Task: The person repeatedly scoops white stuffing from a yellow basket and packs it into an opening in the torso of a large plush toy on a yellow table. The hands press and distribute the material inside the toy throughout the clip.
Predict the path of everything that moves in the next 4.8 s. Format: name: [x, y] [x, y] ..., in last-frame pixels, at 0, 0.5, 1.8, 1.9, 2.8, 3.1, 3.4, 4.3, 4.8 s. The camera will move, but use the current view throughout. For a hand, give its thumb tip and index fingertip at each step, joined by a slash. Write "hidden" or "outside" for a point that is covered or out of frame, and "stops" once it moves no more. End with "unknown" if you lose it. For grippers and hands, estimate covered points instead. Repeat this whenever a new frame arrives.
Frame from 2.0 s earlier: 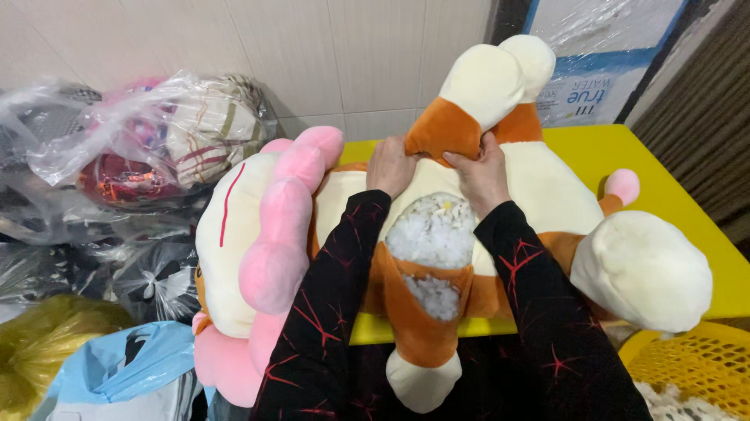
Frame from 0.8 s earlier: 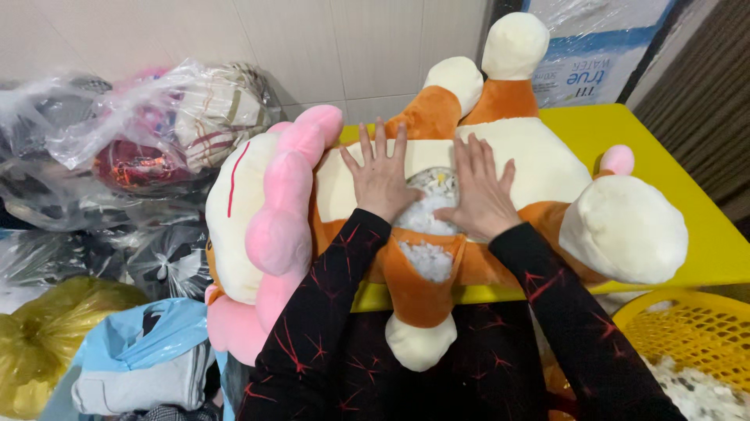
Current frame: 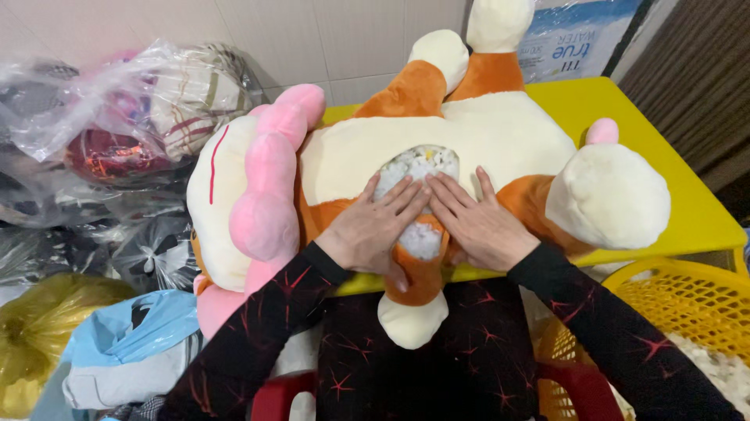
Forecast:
large orange and cream plush toy with pink mane: [417, 173] [419, 169] [387, 173] [388, 171] [401, 167] stops
left hand: [399, 285]/[420, 188] [358, 214]/[354, 208] [514, 261]/[516, 184] [505, 237]/[522, 191] [571, 308]/[562, 254] outside outside outside outside/[695, 419]
right hand: [459, 264]/[429, 195] [466, 215]/[475, 206] [562, 281]/[628, 227] [551, 258]/[620, 200] [718, 374]/[740, 355] outside outside outside outside

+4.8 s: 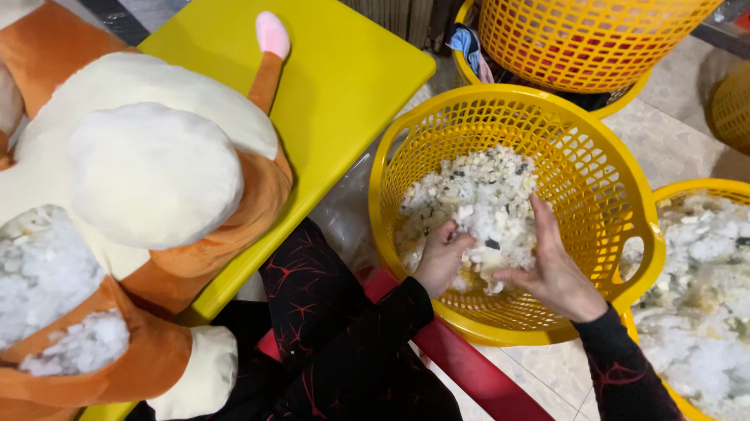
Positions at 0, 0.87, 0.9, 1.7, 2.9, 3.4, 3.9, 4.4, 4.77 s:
large orange and cream plush toy with pink mane: [100, 240] [100, 240] [100, 240] [100, 240] [136, 219] [122, 222] [148, 217] [145, 217] [160, 213]
clump of white stuffing: [492, 240] [481, 246] [482, 246] [110, 318] hidden hidden hidden hidden hidden
left hand: [472, 238]/[474, 231] [466, 240]/[466, 230] [464, 240]/[464, 230] [106, 370]/[89, 319] [45, 354]/[34, 373] outside [51, 370]/[39, 335] [17, 317]/outside outside
right hand: [489, 279]/[528, 195] [519, 264]/[507, 236] [522, 264]/[512, 234] [165, 319]/[132, 291] [132, 249]/[120, 247] [151, 296]/[23, 277] [140, 270]/[127, 258] [15, 317]/outside outside

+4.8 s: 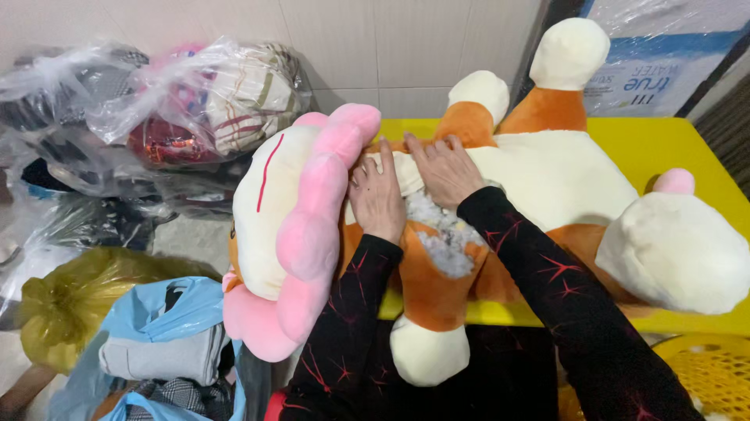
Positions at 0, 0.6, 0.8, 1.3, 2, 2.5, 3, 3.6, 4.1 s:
large orange and cream plush toy with pink mane: [450, 205] [453, 193] [451, 198] [456, 187] [418, 188] stops
left hand: [385, 185]/[379, 136] [468, 241]/[479, 210] [465, 232]/[468, 204] [439, 218]/[430, 208] [463, 235]/[487, 217] outside outside outside outside
right hand: [428, 173]/[408, 134] [507, 216]/[493, 193] [478, 230]/[476, 207] [478, 235]/[528, 242] outside/[620, 389] outside outside outside outside

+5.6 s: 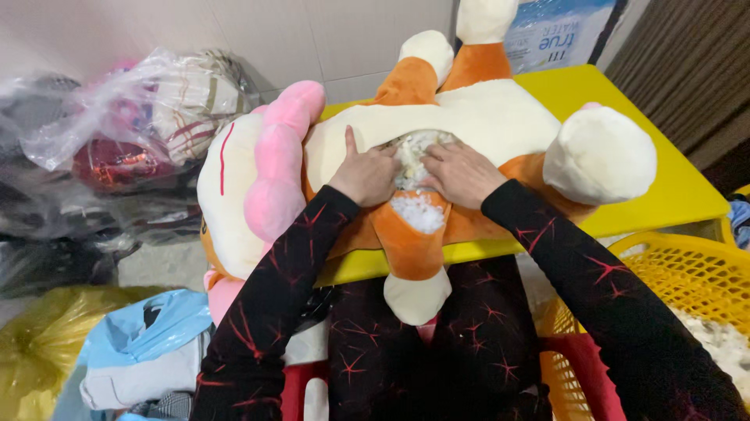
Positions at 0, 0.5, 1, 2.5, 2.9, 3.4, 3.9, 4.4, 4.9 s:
large orange and cream plush toy with pink mane: [420, 161] [378, 161] [378, 161] [378, 161] [424, 167] [394, 155] [376, 152] stops
clump of white stuffing: hidden hidden hidden [565, 264] [418, 162] hidden hidden hidden hidden
left hand: [389, 178]/[388, 169] [474, 220]/[487, 195] outside [564, 259]/[581, 252] [410, 174]/[408, 143] [401, 160]/[391, 163] [554, 254]/[579, 233] [715, 386]/[739, 368] [691, 381]/[703, 362]
right hand: [423, 183]/[426, 162] [604, 339]/[578, 303] outside [560, 286]/[576, 241] [425, 175]/[416, 145] [417, 170]/[404, 160] [705, 324]/[681, 287] [707, 377]/[712, 372] [649, 395]/[647, 389]

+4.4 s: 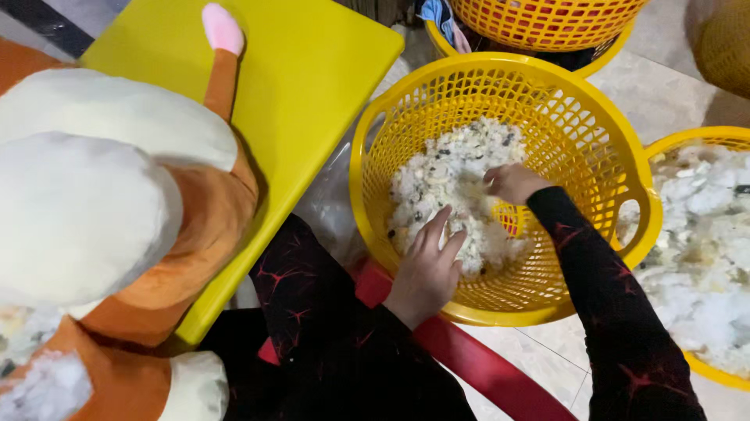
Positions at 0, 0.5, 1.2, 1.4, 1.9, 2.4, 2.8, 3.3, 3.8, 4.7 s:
large orange and cream plush toy with pink mane: [94, 246] [94, 246] [94, 246] [94, 246] [94, 246] [156, 202] [158, 204] [137, 215] [102, 246] [119, 221]
clump of white stuffing: hidden [474, 229] [477, 227] [462, 247] outside outside hidden hidden hidden hidden
left hand: [462, 260]/[466, 231] [458, 252]/[456, 225] [475, 227]/[467, 205] [452, 252]/[435, 218] outside [21, 382]/outside outside/[22, 379] outside outside [74, 407]/outside
right hand: [487, 193]/[489, 183] [475, 226]/[473, 219] [507, 237]/[498, 163] [477, 264]/[453, 225] outside [40, 336]/outside [126, 350]/[82, 305] [117, 319]/[75, 309] [134, 374]/[134, 348] [147, 306]/[14, 308]

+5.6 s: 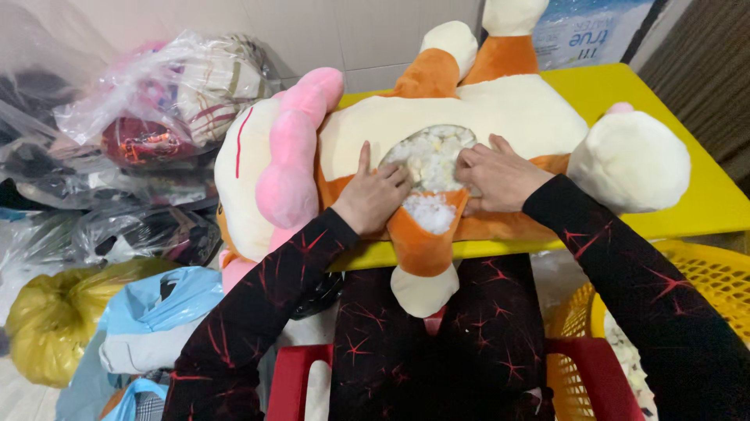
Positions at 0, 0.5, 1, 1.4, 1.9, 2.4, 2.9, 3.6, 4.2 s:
left hand: [389, 207]/[401, 185] [430, 201]/[433, 169] [418, 183]/[414, 175] [412, 200]/[424, 180] [416, 198]/[399, 182] [453, 204]/[452, 173] [610, 339]/[627, 306] outside outside/[736, 400]
right hand: [471, 214]/[466, 184] [448, 195]/[443, 164] [449, 177]/[466, 180] [450, 192]/[445, 177] [439, 196]/[463, 201] [513, 228]/[482, 210] outside outside/[628, 411] outside

